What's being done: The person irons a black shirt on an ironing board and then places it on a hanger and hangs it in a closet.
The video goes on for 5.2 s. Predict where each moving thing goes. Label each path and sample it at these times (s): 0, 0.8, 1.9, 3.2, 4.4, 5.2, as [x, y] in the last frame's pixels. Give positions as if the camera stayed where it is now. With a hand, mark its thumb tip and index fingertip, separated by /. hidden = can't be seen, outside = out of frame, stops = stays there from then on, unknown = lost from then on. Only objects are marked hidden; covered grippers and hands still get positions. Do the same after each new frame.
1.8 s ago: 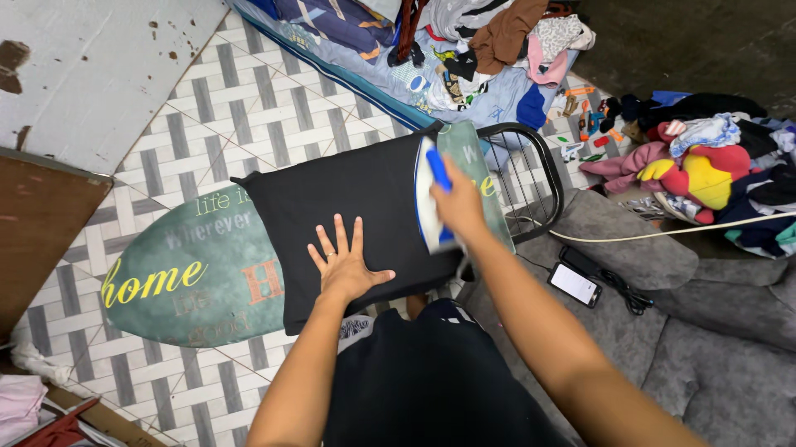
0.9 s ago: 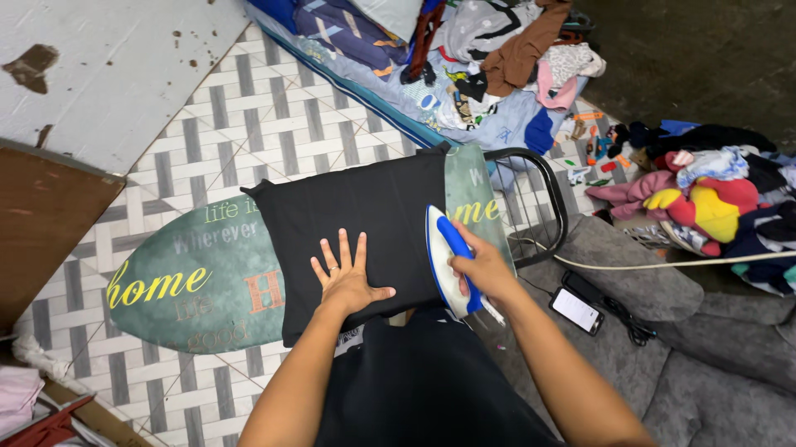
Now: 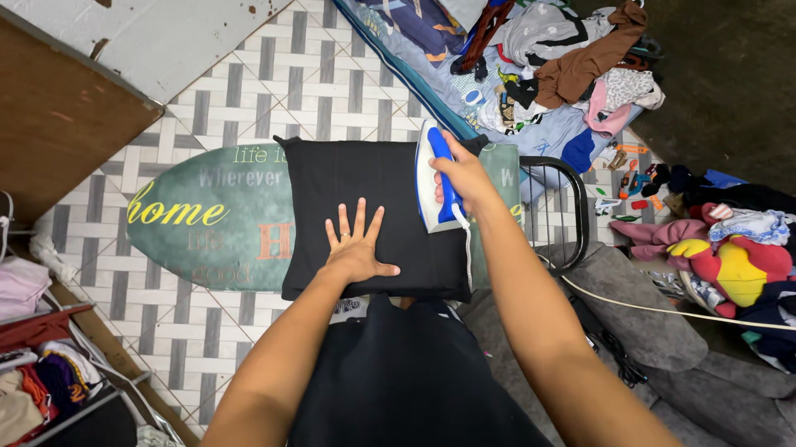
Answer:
blue and white iron: [439, 179] [402, 240] [343, 198] [316, 238] [339, 263] [372, 264]
left hand: [398, 277]/[380, 207] [321, 273]/[296, 237] [268, 297]/[277, 279] [259, 306]/[271, 291] [258, 302]/[271, 290] [318, 264]/[318, 233]
right hand: [434, 167]/[442, 135] [396, 235]/[400, 194] [323, 183]/[333, 146] [294, 226]/[292, 188] [326, 257]/[337, 220] [362, 253]/[376, 218]

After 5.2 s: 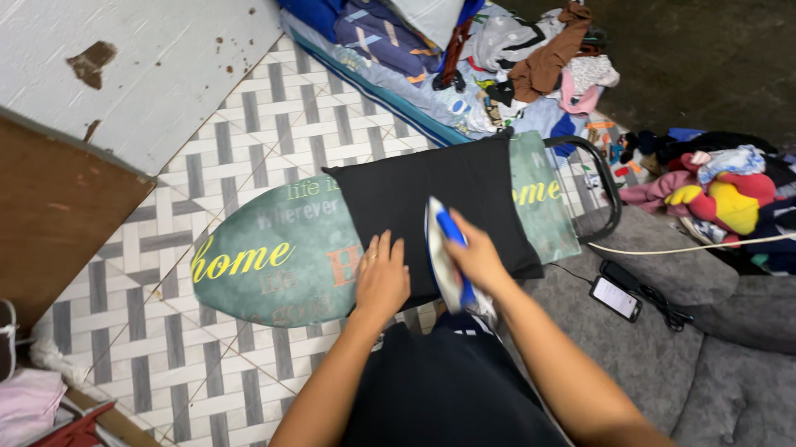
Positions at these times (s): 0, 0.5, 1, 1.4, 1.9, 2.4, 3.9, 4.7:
blue and white iron: [451, 257] [504, 258] [531, 189] [561, 194] [614, 190] [667, 174] [614, 146] [614, 146]
left hand: [405, 268]/[398, 238] [432, 257]/[401, 229] [435, 255]/[403, 226] [438, 252]/[405, 223] [443, 252]/[410, 221] [554, 228]/[527, 192] [334, 159]/[331, 164] [370, 258]/[357, 263]
right hand: [447, 246]/[449, 212] [486, 260]/[485, 223] [501, 188]/[499, 157] [524, 200]/[523, 170] [558, 198]/[555, 172] [604, 178]/[605, 158] [501, 128]/[513, 133] [514, 223]/[529, 226]

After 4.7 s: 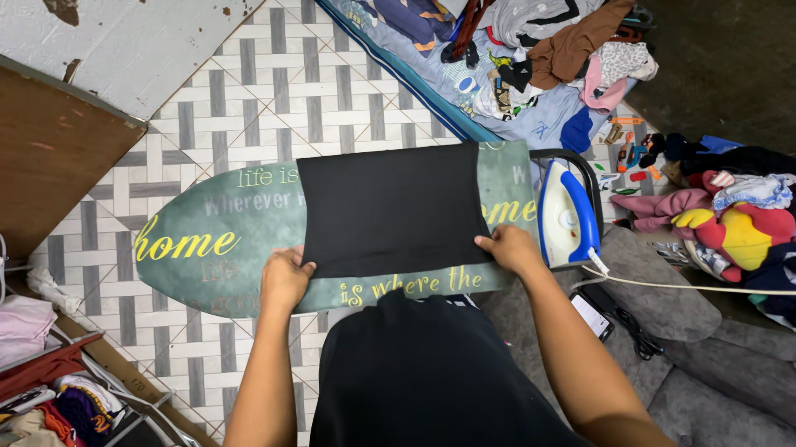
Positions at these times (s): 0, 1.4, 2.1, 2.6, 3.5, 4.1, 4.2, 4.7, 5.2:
blue and white iron: [567, 216] [471, 258] [432, 290] [369, 298] [284, 299] [289, 291] [281, 297] stops
left hand: [313, 263]/[299, 265] [373, 287]/[367, 272] [309, 269]/[299, 272] [305, 276]/[299, 277] [272, 274]/[267, 278] [299, 270]/[295, 275] [300, 271]/[298, 276] [296, 274]/[296, 277] [279, 273]/[283, 275]
right hand: [478, 240]/[496, 244] [451, 242]/[438, 218] [437, 272]/[426, 249] [387, 277]/[383, 253] [327, 279]/[327, 253] [327, 258]/[334, 232] [322, 262]/[326, 236] [318, 273]/[320, 248] [328, 278]/[326, 247]

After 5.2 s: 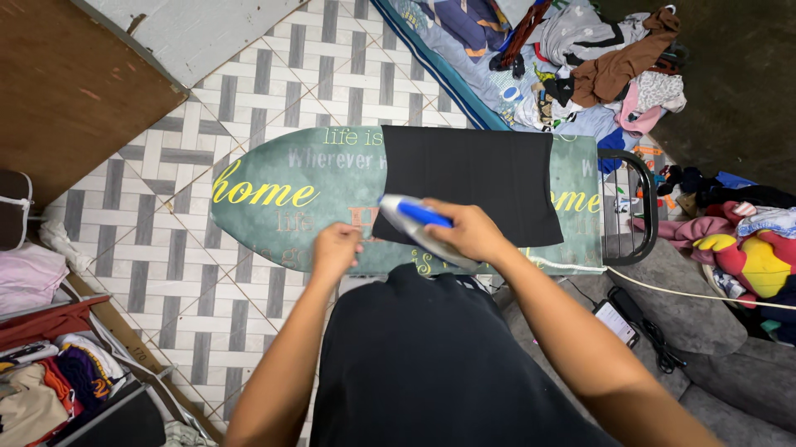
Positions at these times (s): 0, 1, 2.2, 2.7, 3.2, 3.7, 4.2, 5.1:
blue and white iron: [425, 227] [422, 241] [478, 197] [485, 241] [524, 226] [567, 220] [596, 222] [636, 224]
left hand: [357, 231]/[359, 235] [349, 233]/[353, 234] [371, 233]/[366, 240] [371, 234]/[365, 240] [375, 236]/[363, 238] [522, 216]/[514, 212] [544, 218]/[533, 212] [502, 197]/[497, 191]
right hand: [427, 231]/[424, 203] [425, 251]/[405, 220] [483, 186]/[487, 151] [491, 234]/[489, 202] [531, 212]/[538, 184] [585, 204]/[586, 180] [619, 207]/[622, 189] [638, 194]/[655, 171]

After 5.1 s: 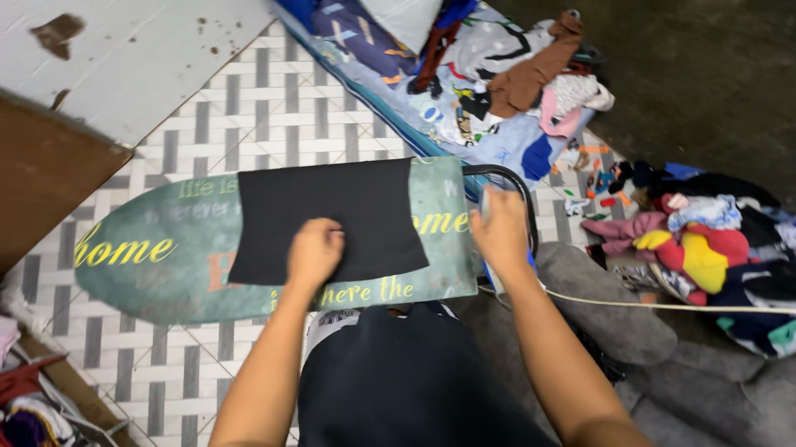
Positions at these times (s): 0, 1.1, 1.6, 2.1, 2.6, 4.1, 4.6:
black shirt: [327, 221] [323, 256] [323, 242] [316, 240] stops
left hand: [336, 232]/[335, 227] [229, 350]/[219, 353] [242, 284]/[232, 288] [238, 305]/[222, 299] [150, 274]/[105, 235] outside outside
right hand: [472, 215]/[484, 189] [413, 323]/[430, 330] [407, 270]/[423, 274] [404, 281]/[425, 269] [275, 242]/[287, 188] outside outside

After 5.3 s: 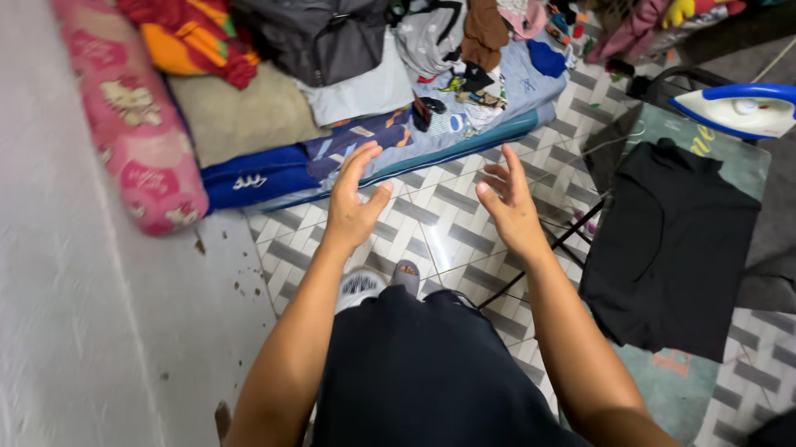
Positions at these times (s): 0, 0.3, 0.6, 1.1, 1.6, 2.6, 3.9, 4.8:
red plastic hanger: hidden hidden hidden [410, 33] [399, 68] outside outside outside
left hand: [388, 188]/[379, 153] [398, 103]/[392, 71] [396, 24]/outside [401, 45]/[401, 29] [395, 63]/[393, 45] outside outside outside
right hand: [480, 189]/[507, 148] [480, 119]/[509, 84] [459, 44]/[487, 14] [420, 55]/[428, 46] [402, 86]/[403, 83] outside/[523, 17] outside outside

